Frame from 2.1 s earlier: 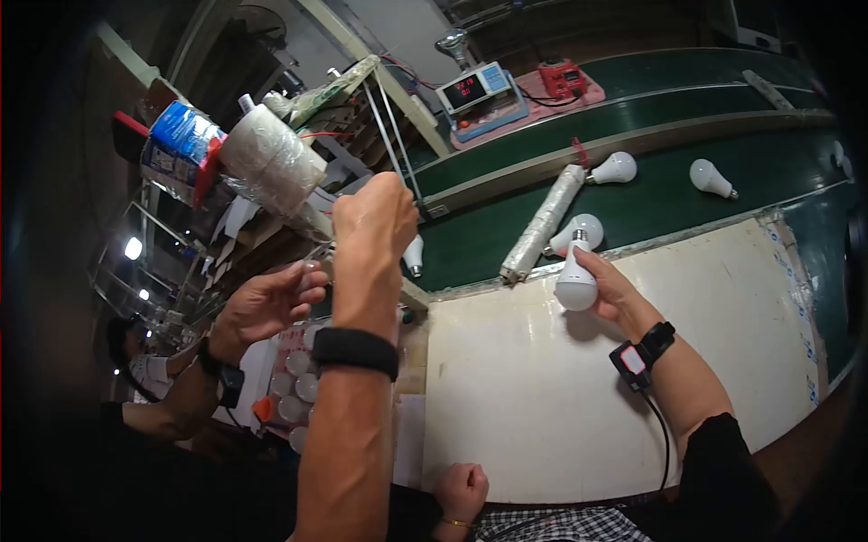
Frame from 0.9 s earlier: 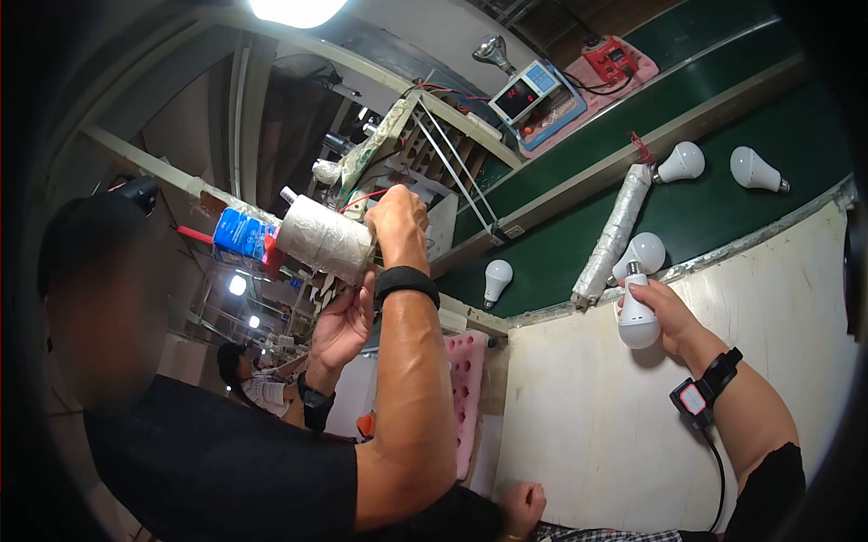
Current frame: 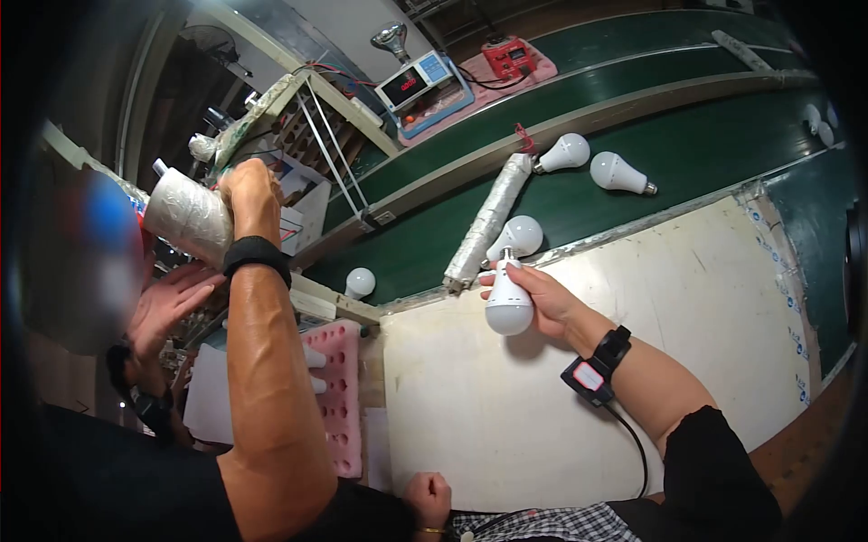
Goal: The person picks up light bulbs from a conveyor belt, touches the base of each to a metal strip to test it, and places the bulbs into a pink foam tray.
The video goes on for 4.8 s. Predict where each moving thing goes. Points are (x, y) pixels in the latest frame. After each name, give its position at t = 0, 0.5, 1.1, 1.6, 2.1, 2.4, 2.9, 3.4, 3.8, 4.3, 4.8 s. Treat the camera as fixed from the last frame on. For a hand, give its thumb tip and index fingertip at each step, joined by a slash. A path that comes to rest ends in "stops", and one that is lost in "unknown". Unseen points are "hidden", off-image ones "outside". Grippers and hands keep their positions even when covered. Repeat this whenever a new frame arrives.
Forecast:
white light bulb: (509, 301) (522, 309) (525, 304) hidden hidden hidden (381, 237) stops
white light bulb: (518, 237) (518, 237) (518, 237) (511, 239) (503, 241) (519, 290) (522, 289) (519, 291) (459, 224) (336, 270) (336, 270)
white light bulb: (620, 173) (620, 173) (620, 173) (620, 173) (620, 173) (620, 173) (620, 173) (620, 173) (620, 173) (494, 267) (533, 288)
right hand: (506, 266)/(491, 266) (502, 286)/(493, 278) (504, 285)/(495, 277) (443, 227)/(445, 228) (495, 252)/(504, 243) (521, 257)/(506, 261) (519, 262)/(504, 258) (514, 261)/(502, 264) (480, 206)/(472, 204) (521, 268)/(522, 251) (537, 257)/(530, 245)

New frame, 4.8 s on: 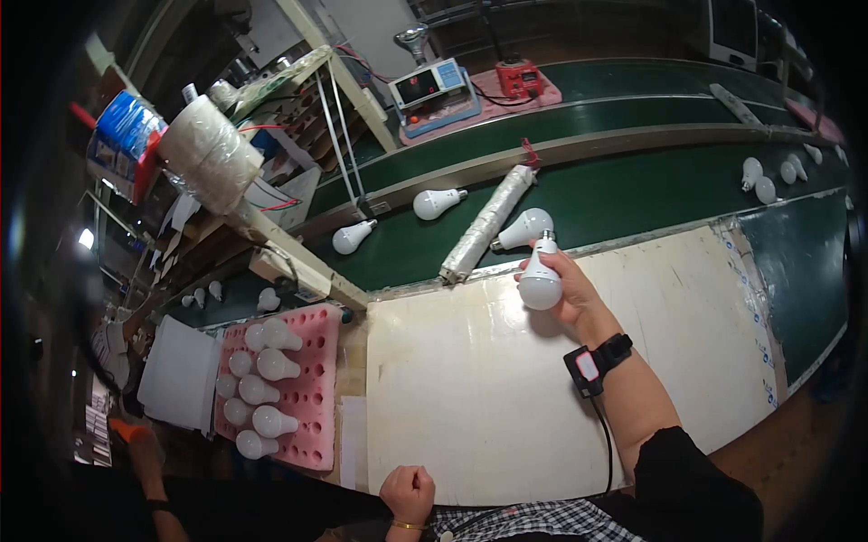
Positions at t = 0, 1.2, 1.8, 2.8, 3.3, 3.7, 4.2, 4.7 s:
white light bulb: (540, 279) (534, 296) (449, 234) (382, 226) stops
white light bulb: (526, 228) (526, 228) (526, 228) (541, 302) (543, 305) (542, 307) (437, 212) (437, 212)
right hand: (541, 255)/(532, 245) (529, 269)/(523, 259) (466, 219)/(461, 217) (545, 274)/(530, 274) (546, 277)/(534, 274) (543, 280)/(531, 275) (476, 238)/(471, 232) (621, 288)/(611, 285)

